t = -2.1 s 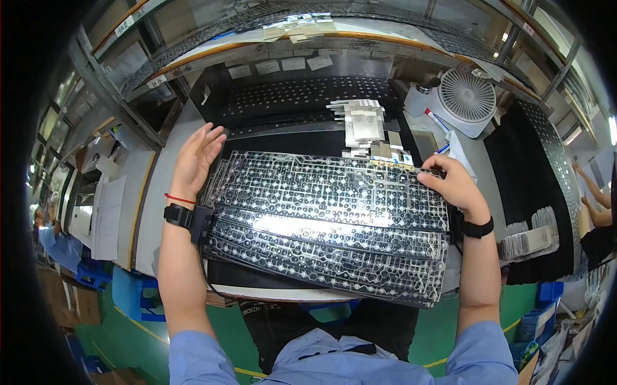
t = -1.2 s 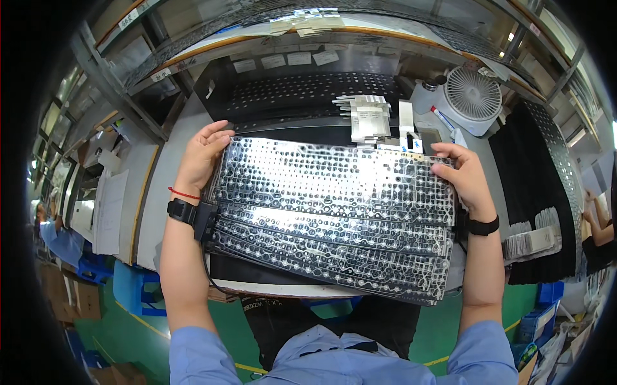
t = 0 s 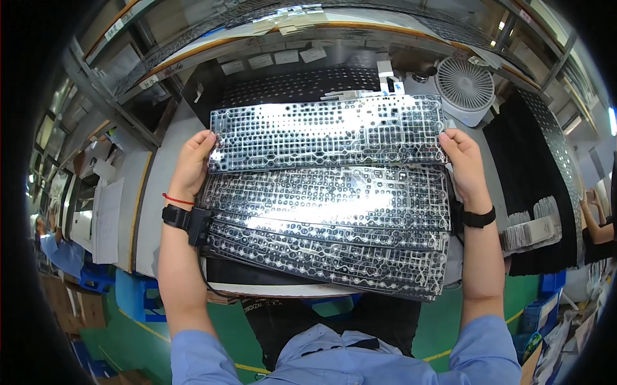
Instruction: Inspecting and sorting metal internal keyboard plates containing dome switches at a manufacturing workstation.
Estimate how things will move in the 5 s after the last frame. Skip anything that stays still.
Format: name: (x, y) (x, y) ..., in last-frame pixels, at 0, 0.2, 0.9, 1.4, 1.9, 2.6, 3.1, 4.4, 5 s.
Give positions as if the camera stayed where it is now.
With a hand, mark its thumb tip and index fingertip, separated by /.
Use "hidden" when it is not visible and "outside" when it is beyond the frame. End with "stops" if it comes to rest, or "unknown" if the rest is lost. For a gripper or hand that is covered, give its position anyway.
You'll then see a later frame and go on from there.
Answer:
keyboard plate with dome switches: (328, 134) (328, 134) (331, 152) (331, 148) (333, 135) (333, 137) (332, 147) (329, 112) (334, 144)
right hand: (442, 136)/(434, 137) (442, 136)/(436, 138) (424, 156)/(435, 121) (416, 161)/(443, 117) (455, 130)/(452, 117) (440, 135)/(433, 139) (431, 140)/(424, 139) (449, 130)/(442, 132) (446, 137)/(445, 122)

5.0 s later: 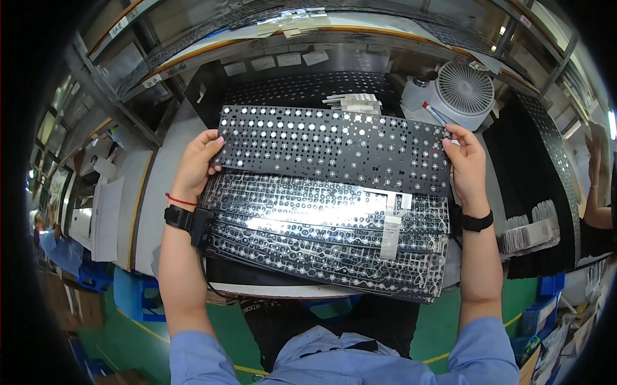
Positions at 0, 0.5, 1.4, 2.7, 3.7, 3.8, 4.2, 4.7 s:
keyboard plate with dome switches: (334, 147) (304, 90) (304, 90) (304, 90) hidden hidden hidden hidden
keyboard plate with dome switches: (328, 201) (328, 201) (332, 161) (332, 149) (304, 89) stops
keyboard plate with dome switches: hidden hidden hidden (326, 203) (323, 205) (325, 201) (330, 186) (331, 177)
left hand: (221, 140)/(225, 136) (199, 129)/(206, 122) (219, 137)/(228, 140) (199, 126)/(212, 126) (213, 137)/(221, 131) (219, 140)/(226, 134) (229, 152)/(232, 140) (219, 138)/(224, 132)
right hand: (445, 141)/(445, 127) (426, 161)/(426, 154) (432, 149)/(431, 142) (453, 134)/(449, 134) (416, 194)/(422, 188) (417, 182)/(422, 181) (434, 149)/(431, 153) (437, 143)/(433, 148)

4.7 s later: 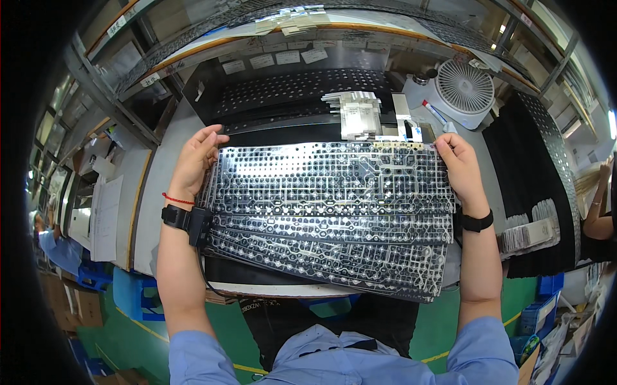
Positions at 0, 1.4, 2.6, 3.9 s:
keyboard plate with dome switches: (331, 175) (330, 136) (302, 85) (302, 85)
keyboard plate with dome switches: hidden (328, 206) (329, 204) (326, 137)
left hand: (217, 136)/(223, 130) (213, 131)/(220, 122) (194, 128)/(201, 122) (211, 133)/(218, 135)
right hand: (437, 142)/(434, 147) (446, 139)/(444, 131) (419, 180)/(419, 169) (442, 136)/(436, 143)

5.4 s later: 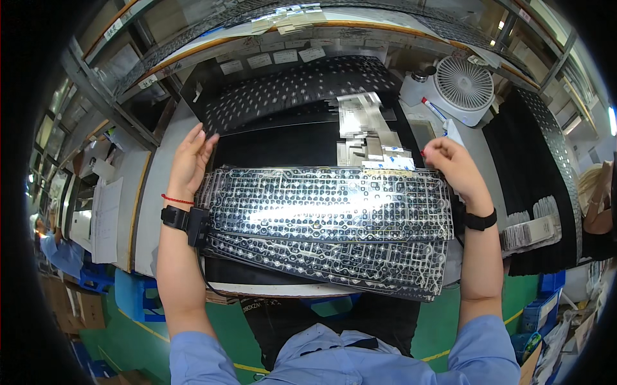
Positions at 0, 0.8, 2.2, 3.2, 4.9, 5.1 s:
keyboard plate with dome switches: (329, 204) (331, 198) (328, 129) (324, 124) (301, 84) (301, 84)
keyboard plate with dome switches: hidden hidden (331, 204) (331, 204) (326, 142) (327, 141)
left hand: (199, 132)/(206, 125) (221, 141)/(231, 141) (204, 132)/(210, 135) (208, 133)/(214, 130) (209, 131)/(216, 134) (205, 130)/(211, 134)
right hand: (425, 153)/(426, 150) (424, 167)/(421, 157) (450, 132)/(443, 134) (444, 137)/(442, 125) (441, 135)/(435, 142) (446, 133)/(439, 139)

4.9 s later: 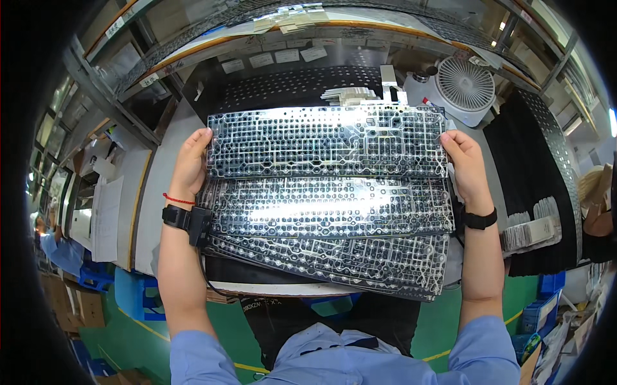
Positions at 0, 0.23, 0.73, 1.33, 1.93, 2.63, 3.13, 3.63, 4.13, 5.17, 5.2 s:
keyboard plate with dome switches: (328, 141) (329, 140) (332, 138) (310, 100) (303, 83) (303, 83) (303, 83) (303, 83) (303, 83) hidden hidden
keyboard plate with dome switches: (330, 206) (330, 206) (330, 206) (330, 206) (331, 196) (336, 156) (327, 131) (331, 146) (328, 136) (304, 82) (304, 82)
keyboard plate with dome switches: hidden hidden hidden hidden hidden (328, 207) (328, 207) (328, 207) (328, 207) (334, 182) (335, 178)
left hand: (210, 130)/(217, 133) (206, 128)/(212, 132) (209, 129)/(217, 128) (202, 131)/(207, 125) (203, 129)/(213, 124) (220, 139)/(225, 144) (209, 131)/(214, 134) (205, 127)/(212, 126) (210, 132)/(216, 130) (211, 130)/(225, 130) (212, 131)/(226, 132)
right hand: (443, 135)/(436, 141) (447, 133)/(440, 139) (450, 135)/(448, 134) (443, 136)/(440, 131) (428, 159)/(429, 159) (445, 134)/(442, 138) (446, 133)/(439, 139) (457, 130)/(452, 130) (451, 134)/(449, 117) (436, 144)/(434, 148) (437, 143)/(435, 147)

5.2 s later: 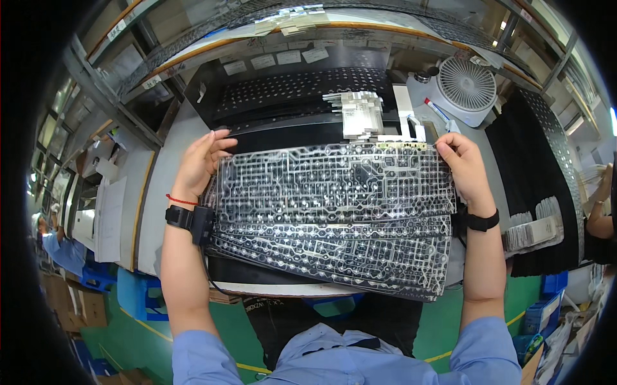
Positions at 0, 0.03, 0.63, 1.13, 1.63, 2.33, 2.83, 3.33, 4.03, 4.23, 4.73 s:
keyboard plate with dome switches: (335, 183) (336, 180) (329, 141) (330, 126) (331, 135) (305, 85) stops
keyboard plate with dome switches: hidden hidden (329, 205) (329, 205) (329, 205) (329, 204) (335, 164) (328, 139) (330, 137) (329, 125) (333, 143)
left hand: (213, 132)/(227, 132) (215, 133)/(228, 134) (214, 132)/(221, 135) (205, 132)/(212, 137) (218, 134)/(223, 130) (203, 132)/(209, 124) (225, 140)/(234, 145) (212, 132)/(221, 134) (207, 130)/(215, 137) (200, 129)/(210, 137) (219, 131)/(224, 128)
right hand: (437, 145)/(435, 149) (438, 144)/(436, 148) (441, 140)/(436, 144) (453, 133)/(446, 140) (445, 139)/(445, 125) (423, 164)/(427, 170) (434, 148)/(435, 152) (441, 139)/(436, 146) (449, 134)/(443, 142) (454, 132)/(447, 138) (444, 140)/(446, 119)

